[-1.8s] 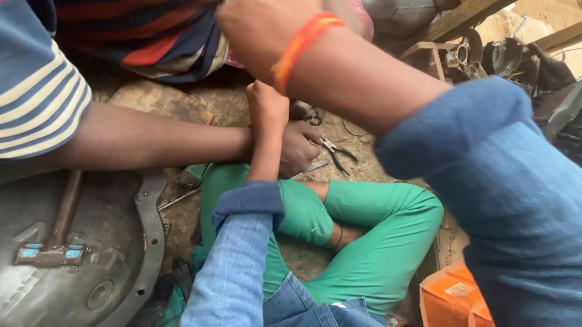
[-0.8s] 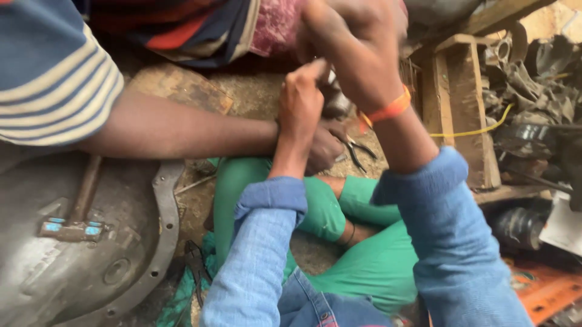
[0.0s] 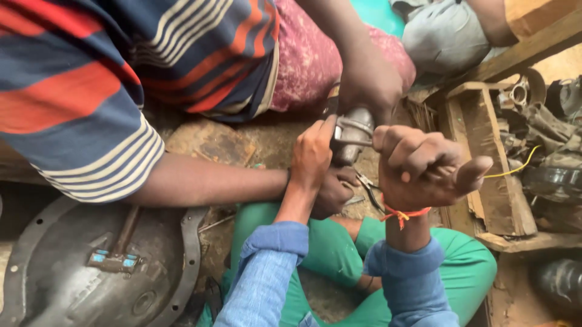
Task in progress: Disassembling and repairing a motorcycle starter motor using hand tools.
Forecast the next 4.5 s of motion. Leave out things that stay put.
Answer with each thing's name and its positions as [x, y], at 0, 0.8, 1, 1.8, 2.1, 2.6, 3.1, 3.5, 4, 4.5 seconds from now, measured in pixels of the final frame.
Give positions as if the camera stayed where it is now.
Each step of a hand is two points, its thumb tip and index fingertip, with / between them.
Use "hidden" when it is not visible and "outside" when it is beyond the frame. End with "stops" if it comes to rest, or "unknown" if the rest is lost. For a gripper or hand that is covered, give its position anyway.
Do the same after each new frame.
L-shaped socket wrench: [358, 142] [328, 113] [325, 93] [301, 112] [296, 117] [317, 123] [330, 132] [318, 124] [322, 123] [348, 144]
grey starter motor: [351, 132] [351, 132] [351, 132] [351, 132] [351, 132] [351, 132] [351, 132] [360, 120] [359, 125] [347, 126]
left hand: [321, 134]/[334, 113] [327, 126]/[328, 114] [335, 122]/[334, 110] [332, 120]/[327, 105] [333, 122]/[327, 108] [333, 122]/[325, 116] [342, 142]/[331, 128] [367, 159]/[330, 128] [349, 158]/[336, 140] [361, 160]/[332, 134]
right hand: [498, 164]/[416, 180] [285, 85]/[306, 98] [284, 30]/[296, 45] [214, 87]/[232, 98] [208, 116]/[228, 119] [216, 94]/[244, 108] [268, 61]/[282, 88] [256, 56]/[267, 83] [280, 60]/[277, 81] [409, 160]/[359, 146]

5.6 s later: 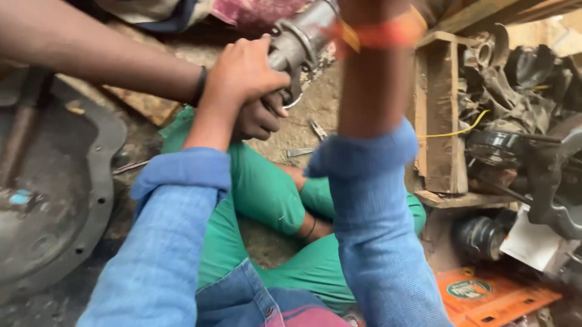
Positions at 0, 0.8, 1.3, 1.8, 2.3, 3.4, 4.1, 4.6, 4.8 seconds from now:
grey starter motor: [298, 44] [298, 52] [307, 50] [305, 42] [313, 36] [315, 54] [314, 51] [314, 51] [305, 50]
short steel chisel: [300, 152] [300, 152] [300, 152] [300, 152] [302, 148] [343, 93] [310, 78] [302, 76] [301, 73]
left hand: [281, 77]/[266, 49] [278, 77]/[258, 30] [297, 88]/[269, 21] [287, 75]/[268, 17] [296, 72]/[276, 8] [288, 70]/[290, 26] [290, 88]/[298, 64] [296, 83]/[299, 67] [298, 81]/[295, 65]
right hand: outside/[396, 10] [353, 134]/[378, 128] [337, 79]/[325, 69] [340, 53]/[317, 42] [312, 154]/[309, 144] [337, 102]/[348, 84] [314, 87]/[322, 74] [312, 90]/[308, 76] [311, 88]/[307, 77]

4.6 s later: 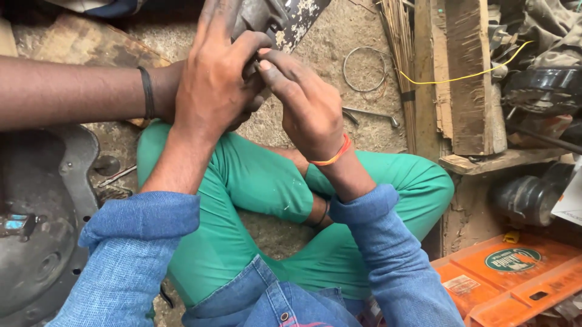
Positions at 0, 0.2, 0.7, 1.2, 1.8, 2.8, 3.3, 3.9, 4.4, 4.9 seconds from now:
grey starter motor: [277, 16] [265, 17] [261, 22] [271, 33] [269, 20] outside [272, 3] [278, 22] stops
needle-nose pliers: [323, 112] [323, 112] [323, 112] [323, 112] [335, 114] [314, 138] [347, 131] [327, 147] [315, 151] [315, 150]
short steel chisel: [256, 64] [254, 61] [248, 63] [262, 69] [254, 71] [262, 71] [240, 63] [245, 64] [248, 68] [251, 70]
left hand: [263, 65]/[261, 43] [265, 61]/[254, 42] [260, 65]/[244, 53] [267, 68]/[244, 58] [256, 66]/[240, 62] [262, 57]/[246, 58] [254, 67]/[246, 52] [251, 69]/[251, 51] [258, 73]/[248, 55] [263, 75]/[255, 56]
right hand: [280, 75]/[267, 60] [279, 73]/[266, 61] [275, 79]/[267, 66] [329, 131]/[344, 109] [332, 133]/[350, 124] [288, 144]/[307, 99] [324, 159]/[359, 121] [314, 174]/[339, 138] [306, 178]/[327, 142] [305, 178]/[325, 142]

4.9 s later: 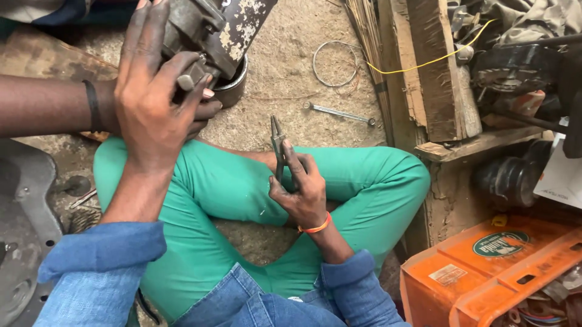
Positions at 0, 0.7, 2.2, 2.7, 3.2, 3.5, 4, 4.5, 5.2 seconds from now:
grey starter motor: [218, 25] [227, 6] [221, 17] [226, 13] [221, 13] [226, 13] [229, 14] [231, 13] outside
needle-nose pliers: [278, 150] [215, 94] [293, 124] [246, 140] [255, 137] [246, 135] [238, 121] [314, 113] [278, 81]
short steel chisel: [192, 76] [204, 61] [184, 70] [206, 80] [192, 70] [204, 69] [210, 68] [214, 70] [102, 260]
left hand: [207, 80]/[194, 61] [213, 78]/[199, 61] [198, 74]/[183, 57] [207, 81]/[202, 57] [190, 67]/[191, 54] [195, 72]/[195, 53] [193, 67]/[196, 51] [210, 76]/[201, 60] [124, 258]/[104, 249]
right hand: [273, 179]/[286, 142] [221, 151]/[223, 97] [285, 154]/[305, 114] [248, 167]/[257, 130] [254, 167]/[265, 129] [249, 167]/[257, 129] [242, 159]/[251, 117] [293, 146]/[323, 112] [281, 93]/[290, 77]

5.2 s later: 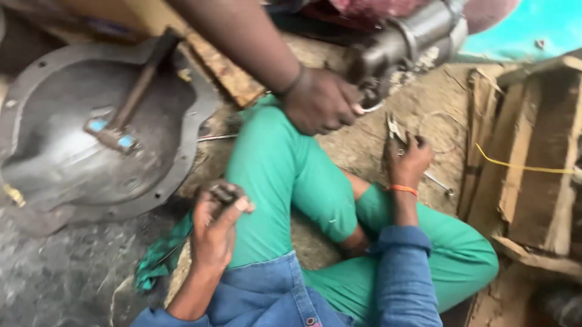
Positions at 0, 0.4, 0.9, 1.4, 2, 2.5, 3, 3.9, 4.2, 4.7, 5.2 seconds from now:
grey starter motor: [405, 47] [405, 47] [405, 47] [405, 47] [405, 47] [405, 47] [417, 58] [408, 53] [409, 54] [412, 60] [431, 54]
needle-nose pliers: [395, 134] [395, 135] [395, 135] [384, 150] [409, 139] stops
short steel chisel: [229, 197] [143, 211] [178, 227] hidden hidden [357, 197] [416, 91] [401, 93] [401, 100] [410, 110] [415, 102]
black combination pliers: hidden [198, 220] [198, 220] hidden hidden [325, 205] [374, 189] [373, 187] [367, 185] [365, 179] [395, 132]
left hand: [244, 205]/[234, 189] [162, 201]/[156, 201] [193, 223]/[185, 217] [304, 138]/[298, 148] [354, 107]/[361, 125] [353, 209]/[367, 185] [405, 94]/[442, 77] [392, 94]/[414, 85] [393, 98]/[417, 88] [395, 101]/[425, 92] [396, 102]/[427, 90]
right hand: [390, 145]/[405, 137] [390, 151]/[402, 142] [392, 151]/[402, 142] [384, 161]/[394, 156] [391, 190]/[402, 177] [336, 225]/[340, 214] [370, 210]/[375, 201] [370, 208]/[374, 197] [367, 207]/[373, 196] [371, 204]/[411, 189] [392, 160]/[442, 141]

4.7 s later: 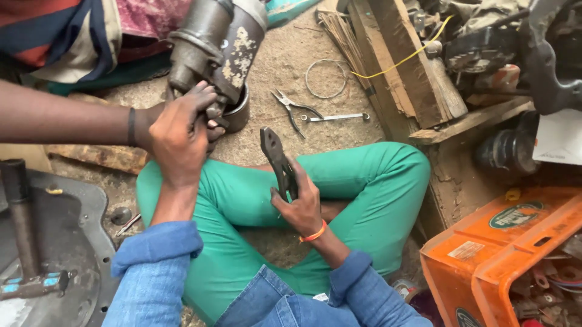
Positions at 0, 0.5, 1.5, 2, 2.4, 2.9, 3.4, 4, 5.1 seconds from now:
grey starter motor: [216, 53] [222, 40] [217, 39] [213, 47] [209, 57] [209, 48] [213, 50] [208, 62] [202, 82]
short steel chisel: [214, 110] [207, 105] [163, 112] [187, 96] [201, 97] [207, 96] [185, 89] [193, 87] [179, 79]
black combination pliers: [277, 161] [256, 116] [316, 135] [302, 154] [298, 158] [255, 136] [281, 149] [274, 159] [276, 150]
left hand: [200, 111]/[207, 91] [197, 113]/[203, 91] [168, 117]/[156, 95] [186, 104]/[185, 83] [196, 101]/[200, 80] [196, 105]/[199, 77] [180, 105]/[180, 71] [188, 92]/[189, 80] [167, 94]/[175, 69]
right hand: [272, 189]/[290, 155] [243, 153]/[248, 120] [292, 168]/[309, 135] [290, 181]/[303, 147] [290, 183]/[303, 149] [246, 162]/[247, 132] [263, 177]/[274, 144] [269, 182]/[280, 147] [268, 182]/[282, 146]

